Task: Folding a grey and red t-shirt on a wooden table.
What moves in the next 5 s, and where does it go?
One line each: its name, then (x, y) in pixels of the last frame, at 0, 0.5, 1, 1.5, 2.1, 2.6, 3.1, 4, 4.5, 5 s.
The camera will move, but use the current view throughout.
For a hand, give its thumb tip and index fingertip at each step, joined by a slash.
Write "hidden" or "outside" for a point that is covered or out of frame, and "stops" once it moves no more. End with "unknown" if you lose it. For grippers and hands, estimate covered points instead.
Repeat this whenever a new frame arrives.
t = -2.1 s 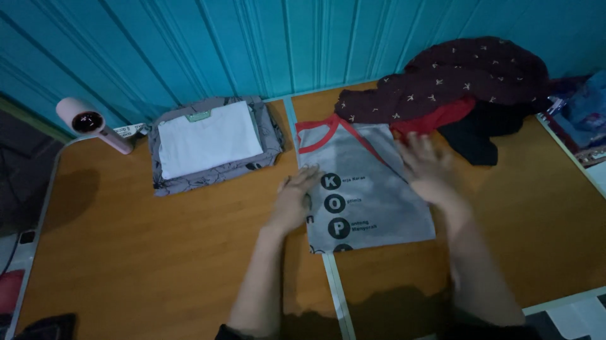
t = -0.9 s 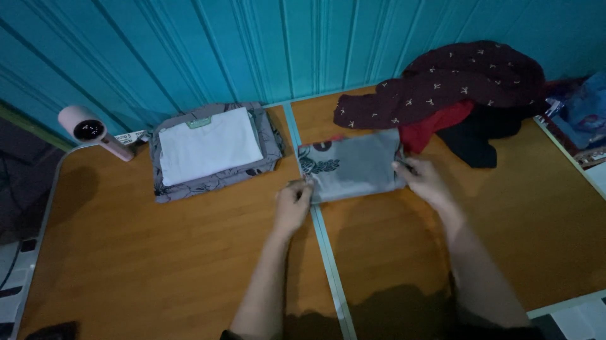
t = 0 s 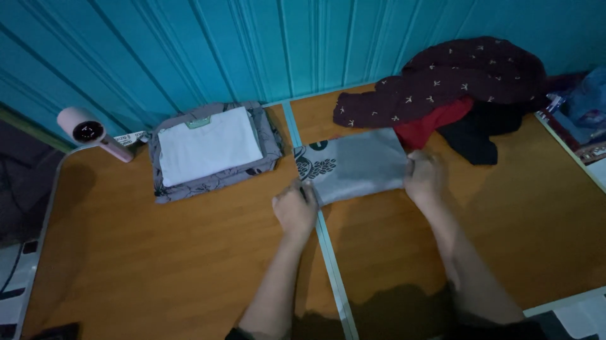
grey and red t-shirt: (352, 167) (353, 169) (344, 185) (339, 185) (342, 185) (344, 184) (345, 189) stops
left hand: (307, 182)/(302, 185) (309, 180)/(302, 185) (330, 193)/(312, 168) (331, 190)/(318, 163) (333, 190)/(315, 164) (331, 189)/(314, 163) (335, 191)/(320, 164) (355, 192)/(343, 162) (316, 185)/(307, 161) (317, 184)/(306, 161)
right hand: (410, 163)/(410, 162) (329, 188)/(331, 157) (356, 183)/(360, 157) (354, 179)/(360, 151) (392, 200)/(411, 205) (403, 184)/(403, 184) (407, 181)/(406, 180) (364, 173)/(366, 150) (360, 175)/(368, 150) (356, 171)/(360, 148)

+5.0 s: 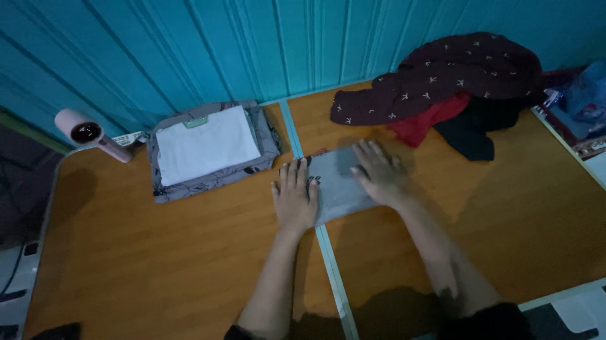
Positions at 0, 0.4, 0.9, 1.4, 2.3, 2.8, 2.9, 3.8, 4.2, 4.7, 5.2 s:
left hand: (314, 182)/(302, 159) (313, 184)/(302, 160) (313, 183)/(302, 158) (314, 185)/(303, 161) (315, 182)/(305, 160) (315, 183)/(305, 161) (315, 183)/(305, 161) (316, 183)/(301, 162) (302, 179)/(290, 160) (339, 191)/(329, 164) (309, 180)/(300, 160)
right hand: (353, 169)/(356, 145) (328, 198)/(326, 168) (356, 171)/(364, 145) (357, 169)/(361, 145) (332, 189)/(335, 156) (359, 167)/(365, 145) (355, 172)/(364, 145) (328, 196)/(327, 162) (353, 176)/(357, 148) (353, 176)/(359, 149) (331, 186)/(336, 154)

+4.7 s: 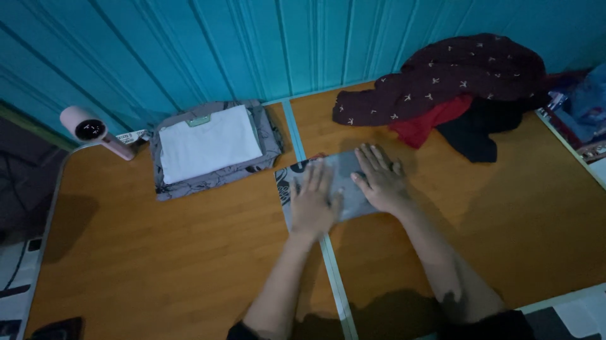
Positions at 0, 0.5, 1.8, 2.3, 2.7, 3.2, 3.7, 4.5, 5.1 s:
left hand: (339, 191)/(329, 164) (310, 180)/(301, 160) (311, 181)/(301, 160) (312, 181)/(301, 159) (311, 181)/(301, 160) (312, 181)/(301, 160) (312, 182)/(301, 161) (312, 181)/(301, 160) (356, 203)/(349, 172)
right hand: (354, 176)/(360, 149) (332, 186)/(337, 155) (352, 176)/(363, 148) (332, 190)/(336, 158) (354, 175)/(364, 150) (348, 181)/(355, 150) (322, 207)/(320, 174) (325, 206)/(324, 173) (351, 179)/(356, 151)

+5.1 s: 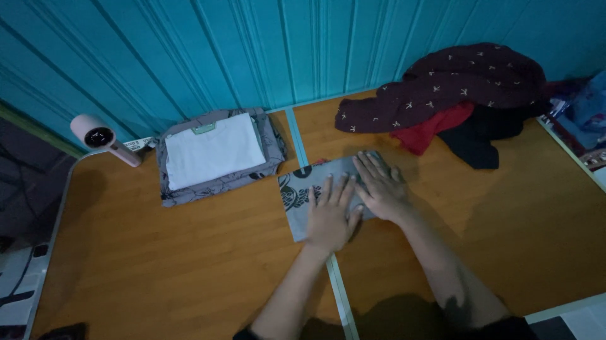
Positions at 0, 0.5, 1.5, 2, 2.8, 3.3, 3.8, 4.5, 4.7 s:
left hand: (359, 209)/(351, 178) (316, 188)/(305, 166) stops
right hand: (354, 185)/(359, 157) (352, 187)/(361, 159) (330, 206)/(331, 177) (357, 184)/(365, 156) (350, 186)/(358, 155) (355, 184)/(364, 156) (331, 202)/(330, 175) (327, 209)/(323, 180) (347, 189)/(352, 158)

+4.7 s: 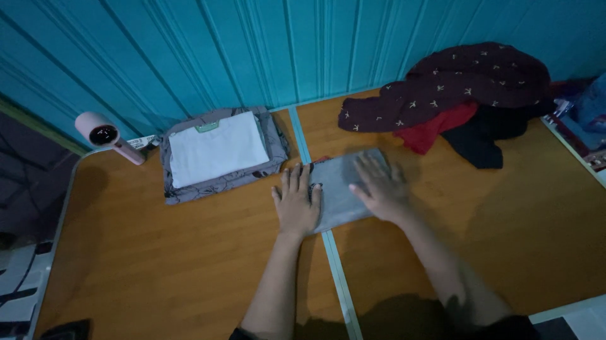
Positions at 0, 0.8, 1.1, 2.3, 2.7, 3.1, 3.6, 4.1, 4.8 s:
right hand: (349, 187)/(354, 156) (358, 182)/(365, 154) (342, 195)/(347, 161) (362, 179)/(368, 154) (336, 195)/(337, 169) (353, 185)/(363, 160) (350, 187)/(357, 158) (328, 205)/(327, 176) (330, 210)/(327, 181)

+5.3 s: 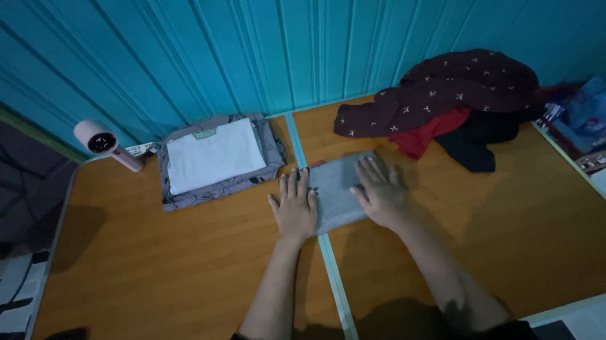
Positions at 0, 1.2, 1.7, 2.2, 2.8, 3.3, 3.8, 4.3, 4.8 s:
left hand: (311, 192)/(304, 170) (312, 192)/(304, 170) (313, 191)/(305, 170) (341, 196)/(328, 171) (314, 193)/(305, 171) stops
right hand: (352, 188)/(360, 161) (348, 191)/(351, 163) (329, 213)/(327, 186) (357, 185)/(362, 160) (357, 186)/(362, 162) (348, 190)/(353, 162) (325, 212)/(322, 187) (346, 193)/(350, 166) (352, 187)/(358, 160)

